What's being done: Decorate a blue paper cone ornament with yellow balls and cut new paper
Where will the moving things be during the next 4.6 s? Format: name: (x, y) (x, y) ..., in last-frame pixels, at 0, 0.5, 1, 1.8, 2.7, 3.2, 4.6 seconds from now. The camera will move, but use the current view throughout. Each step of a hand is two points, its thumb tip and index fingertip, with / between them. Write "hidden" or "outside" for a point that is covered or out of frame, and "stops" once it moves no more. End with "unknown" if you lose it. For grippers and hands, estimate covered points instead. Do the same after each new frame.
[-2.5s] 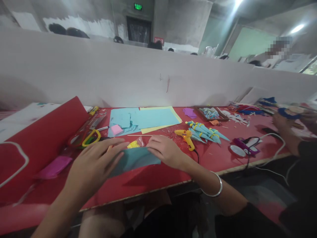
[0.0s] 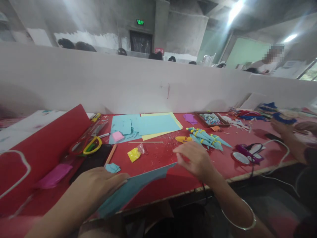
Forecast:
light blue paper sheet: (135, 186) (144, 171) (139, 175) (138, 159) (145, 161) (149, 158) (145, 172)
left hand: (113, 180)/(121, 187) (87, 168)/(96, 171) (122, 179)/(127, 157) (141, 175)/(142, 155) (147, 179)/(143, 156) (132, 168)/(125, 145) (127, 136)/(128, 146)
right hand: (179, 154)/(174, 153) (173, 154)/(177, 164) (154, 156)/(159, 165) (126, 177)/(135, 152) (144, 172)/(140, 160) (154, 155)/(151, 158) (186, 147)/(185, 161)

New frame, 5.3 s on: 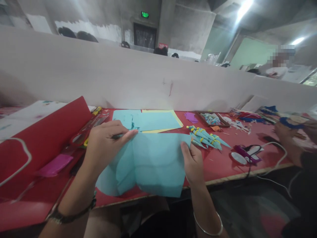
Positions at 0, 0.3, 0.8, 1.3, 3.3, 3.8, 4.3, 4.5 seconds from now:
light blue paper sheet: (141, 163) (142, 162) (144, 154) (142, 159) (147, 133) (141, 177) (147, 180) (147, 182)
left hand: (136, 131)/(128, 140) (137, 129)/(130, 139) (129, 130)/(124, 136) (113, 135)/(103, 146) unknown
right hand: (182, 142)/(181, 153) (181, 144)/(183, 156) (183, 144)/(182, 153) (182, 144)/(179, 148) (183, 114)/(178, 118) (169, 150)/(167, 151) (170, 151)/(168, 151) (172, 155)/(172, 149)

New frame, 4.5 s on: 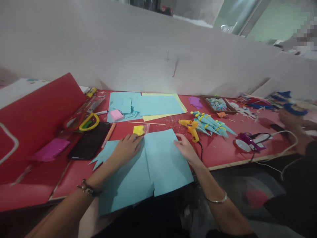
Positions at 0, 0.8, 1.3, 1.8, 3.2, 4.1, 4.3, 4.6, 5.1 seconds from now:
left hand: (139, 145)/(143, 137) (141, 145)/(144, 137) (142, 145)/(144, 137) (142, 149)/(145, 140) (144, 155)/(147, 144) (144, 155)/(147, 144) (144, 156)/(147, 144) (144, 154)/(145, 142) (146, 157)/(145, 145)
right hand: (174, 141)/(173, 135) (174, 151)/(175, 141) (175, 153)/(175, 142) (176, 138)/(176, 132) (179, 150)/(177, 144) (181, 154)/(176, 149) (182, 153)/(178, 149) (180, 155)/(178, 150) (182, 152)/(182, 146)

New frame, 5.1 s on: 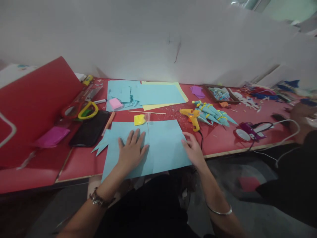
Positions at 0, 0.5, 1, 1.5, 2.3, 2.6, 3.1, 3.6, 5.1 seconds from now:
light blue paper sheet: (150, 149) (151, 148) (151, 149) (151, 149) (151, 136) (150, 134) (150, 136) (148, 137) (145, 137)
left hand: (146, 144)/(144, 133) (152, 147)/(145, 132) (152, 147)/(145, 132) (152, 147)/(145, 132) (150, 153)/(151, 140) (148, 152)/(150, 140) (146, 154)/(150, 143) (148, 156)/(150, 143) (97, 104)/(82, 105)
right hand: (182, 140)/(182, 135) (183, 145)/(179, 144) (184, 146)/(179, 146) (184, 146)/(180, 146) (187, 127)/(185, 122) (191, 135)/(176, 129) (153, 145)/(155, 137) (155, 144)/(155, 138) (172, 134)/(171, 132)

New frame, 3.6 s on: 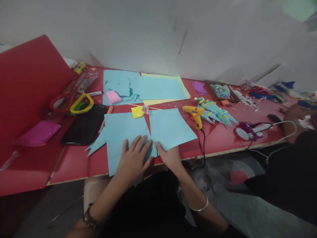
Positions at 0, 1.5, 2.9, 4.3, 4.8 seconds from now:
scissors with red and yellow handles: (77, 97) (81, 93) (184, 128) hidden (164, 155)
left hand: (151, 155)/(152, 142) (92, 97)/(74, 98) (124, 148)/(107, 145) unknown
right hand: (158, 143)/(157, 137) (177, 133)/(174, 131) (166, 133)/(169, 136) unknown

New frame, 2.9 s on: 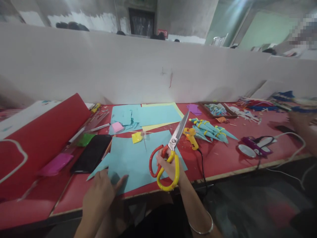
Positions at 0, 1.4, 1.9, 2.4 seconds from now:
light blue paper sheet: (144, 159) hidden (73, 100) (76, 99)
scissors with red and yellow handles: (171, 150) hidden (151, 176) (151, 174)

